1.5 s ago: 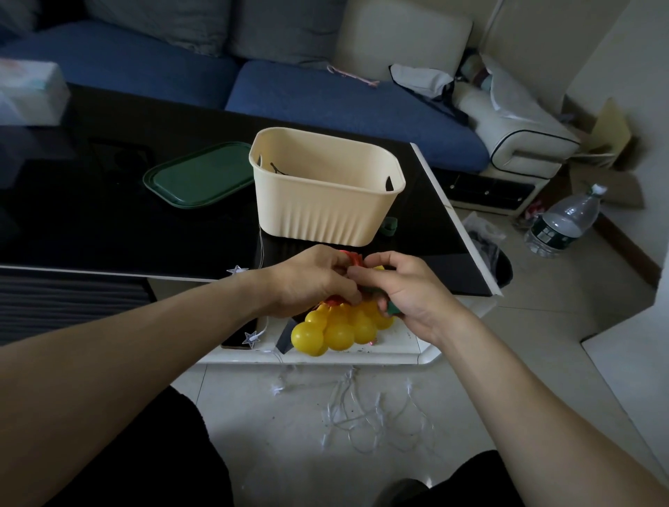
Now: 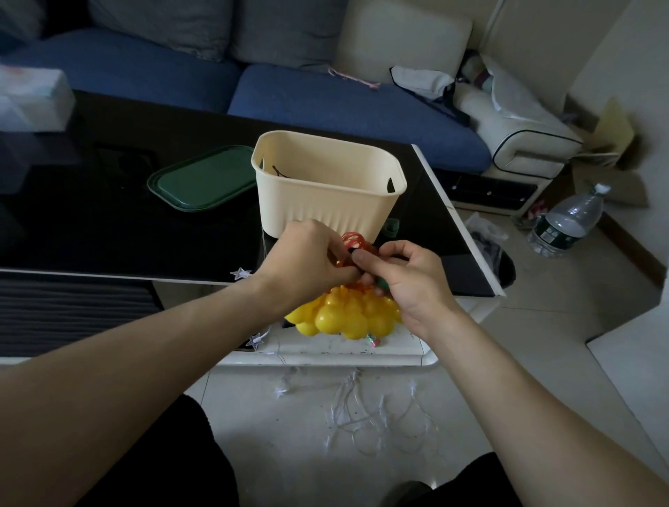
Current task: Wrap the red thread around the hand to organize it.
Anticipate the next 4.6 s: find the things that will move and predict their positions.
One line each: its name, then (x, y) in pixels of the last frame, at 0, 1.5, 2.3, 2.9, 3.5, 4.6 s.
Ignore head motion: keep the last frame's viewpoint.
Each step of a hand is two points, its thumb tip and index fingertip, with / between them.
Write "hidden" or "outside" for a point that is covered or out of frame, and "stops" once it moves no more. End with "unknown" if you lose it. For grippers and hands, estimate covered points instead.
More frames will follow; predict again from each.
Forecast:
red string lights with yellow gourd bulbs: (345, 300) (351, 295) (351, 301) (346, 315) (348, 343) (359, 318)
green velcro tie: (380, 283) (355, 247) (352, 248) (356, 259) (382, 288) (349, 251)
left hand: (358, 269)/(349, 263) (355, 250)/(355, 251) (350, 249)/(348, 258) (348, 259)/(343, 278) (353, 296)/(341, 309) (357, 248)/(347, 272)
right hand: (352, 255)/(374, 252) (362, 253)/(388, 258) (364, 255)/(372, 295) (368, 266)/(363, 291) (362, 271)/(349, 292) (354, 269)/(357, 251)

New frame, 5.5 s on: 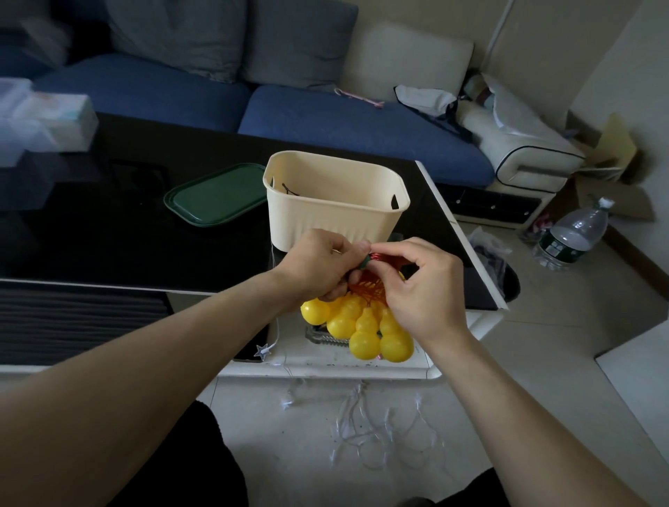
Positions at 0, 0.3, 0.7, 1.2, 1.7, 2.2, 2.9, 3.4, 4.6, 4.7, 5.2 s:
red string lights with yellow gourd bulbs: (361, 312) (361, 311) (345, 324) (350, 314) (355, 318) (356, 321) (376, 333) (362, 332) (368, 317) stops
green velcro tie: (364, 261) (364, 266) (345, 279) (349, 268) (359, 272) (363, 272) (369, 272) (360, 257) (364, 273) (363, 272) (362, 278)
left hand: (367, 242)/(355, 269) (369, 243)/(346, 281) (349, 253)/(331, 286) (349, 242)/(334, 279) (363, 247)/(346, 285) (372, 255)/(351, 285) (377, 270)/(375, 290) (363, 261)/(367, 274) (369, 264)/(370, 267) (369, 261)/(365, 257) (375, 251)/(355, 289)
right hand: (374, 259)/(371, 244) (374, 262)/(375, 249) (351, 275)/(359, 272) (346, 282)/(351, 279) (364, 273)/(365, 292) (361, 271)/(358, 296) (376, 291)/(384, 269) (366, 275)/(372, 265) (369, 278)/(383, 257) (367, 276)/(385, 259) (370, 271)/(384, 262)

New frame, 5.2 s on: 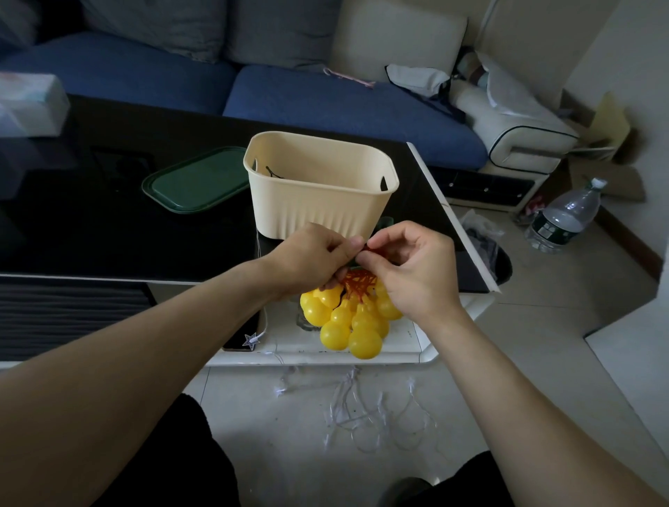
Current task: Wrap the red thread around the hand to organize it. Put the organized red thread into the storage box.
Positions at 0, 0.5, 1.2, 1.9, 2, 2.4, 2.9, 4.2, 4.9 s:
red string lights with yellow gourd bulbs: (352, 307) (352, 316) (356, 319) (357, 347) (359, 343) (361, 299) (367, 167) (350, 179) (363, 187)
green velcro tie: (348, 263) (347, 268) (354, 278) (361, 288) (364, 285) (375, 269) (374, 107) hidden hidden
left hand: (361, 235)/(341, 274) (356, 242)/(342, 278) (366, 242)/(364, 276) (360, 275)/(370, 322) (364, 273)/(373, 317) (369, 265)/(379, 283) (356, 114)/(370, 137) (359, 154)/(347, 146) (368, 183)/(356, 177)
right hand: (356, 255)/(370, 246) (356, 277)/(353, 256) (349, 269)/(362, 257) (367, 288)/(363, 269) (368, 285)/(364, 266) (394, 251)/(394, 235) (441, 226)/(433, 229) (376, 222)/(372, 223) (359, 237)/(357, 233)

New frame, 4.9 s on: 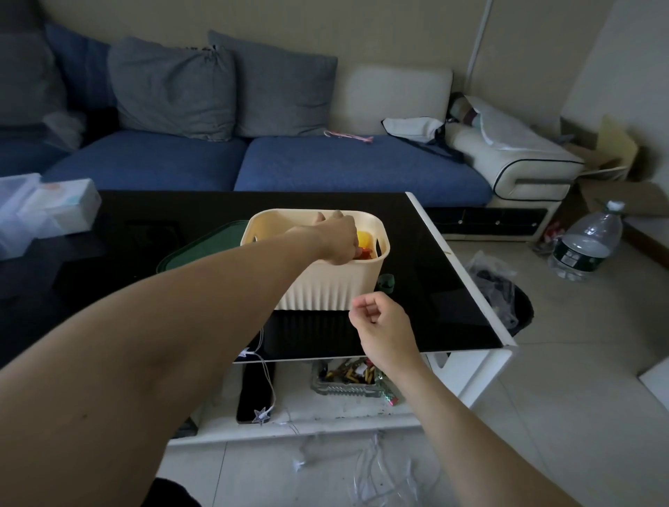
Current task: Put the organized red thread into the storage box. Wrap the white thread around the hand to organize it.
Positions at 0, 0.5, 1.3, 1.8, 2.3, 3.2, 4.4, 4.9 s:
red string lights with yellow gourd bulbs: (362, 246) (335, 245) stops
white star string lights: (311, 434) (311, 434) (275, 416) (268, 401) (300, 405) (341, 393) (339, 417) (330, 418)
left hand: (360, 249)/(349, 243) (318, 245)/(325, 247) (247, 337)/(250, 338) (279, 325)/(276, 329) (236, 328)/(250, 290) (290, 338)/(290, 350) (323, 354)/(317, 366) (328, 352)/(321, 364)
right hand: (354, 306)/(352, 301) (352, 316)/(351, 309) (304, 347)/(304, 343) (265, 344)/(277, 358) (292, 393)/(314, 396) (341, 307)/(353, 335) (315, 332)/(330, 356) (316, 327)/(318, 349)

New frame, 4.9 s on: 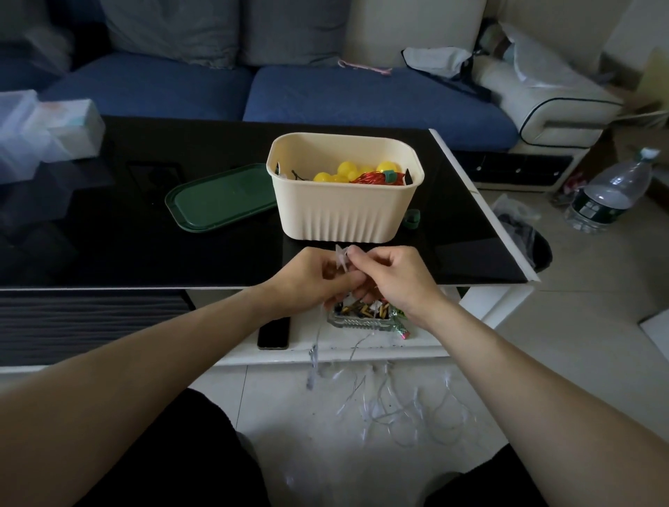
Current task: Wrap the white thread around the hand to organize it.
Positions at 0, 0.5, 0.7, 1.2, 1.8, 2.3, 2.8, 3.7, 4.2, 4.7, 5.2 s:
white star string lights: (361, 337) (364, 330) (366, 333) (364, 305) (358, 339) (350, 333) (356, 325) (354, 301) (353, 301) (359, 309) (356, 314)
left hand: (362, 274)/(354, 287) (306, 220)/(320, 248) (284, 211)/(302, 239) (279, 219)/(293, 231) (339, 263)/(357, 278) (337, 253)/(351, 271) (324, 241)/(341, 257) (323, 235)/(341, 248) (318, 232)/(333, 249) (337, 240)/(357, 257) (349, 246)/(367, 270)
right hand: (349, 250)/(351, 273) (345, 303)/(355, 300) (351, 315)/(356, 312) (374, 284)/(381, 293) (340, 302)/(361, 288) (349, 325)/(361, 294) (354, 294)/(358, 310) (372, 245)/(370, 251) (399, 226)/(395, 241) (361, 267)/(355, 259) (350, 256)/(353, 254)

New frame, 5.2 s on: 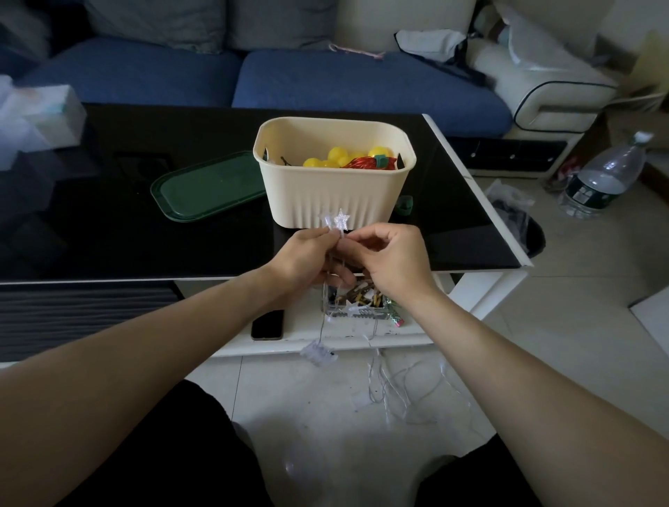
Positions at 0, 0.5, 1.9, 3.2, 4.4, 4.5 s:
white star string lights: (347, 301) (337, 296) (311, 276) (338, 304) (349, 293) (349, 294)
left hand: (339, 233)/(358, 257) (330, 229)/(340, 249) (281, 207)/(288, 217) (348, 250)/(357, 268) (348, 232)/(363, 255) (349, 231)/(364, 256)
right hand: (340, 243)/(343, 240) (336, 244)/(325, 234) (390, 291)/(402, 305) (339, 285)/(371, 276) (350, 244)/(356, 243) (350, 242)/(358, 243)

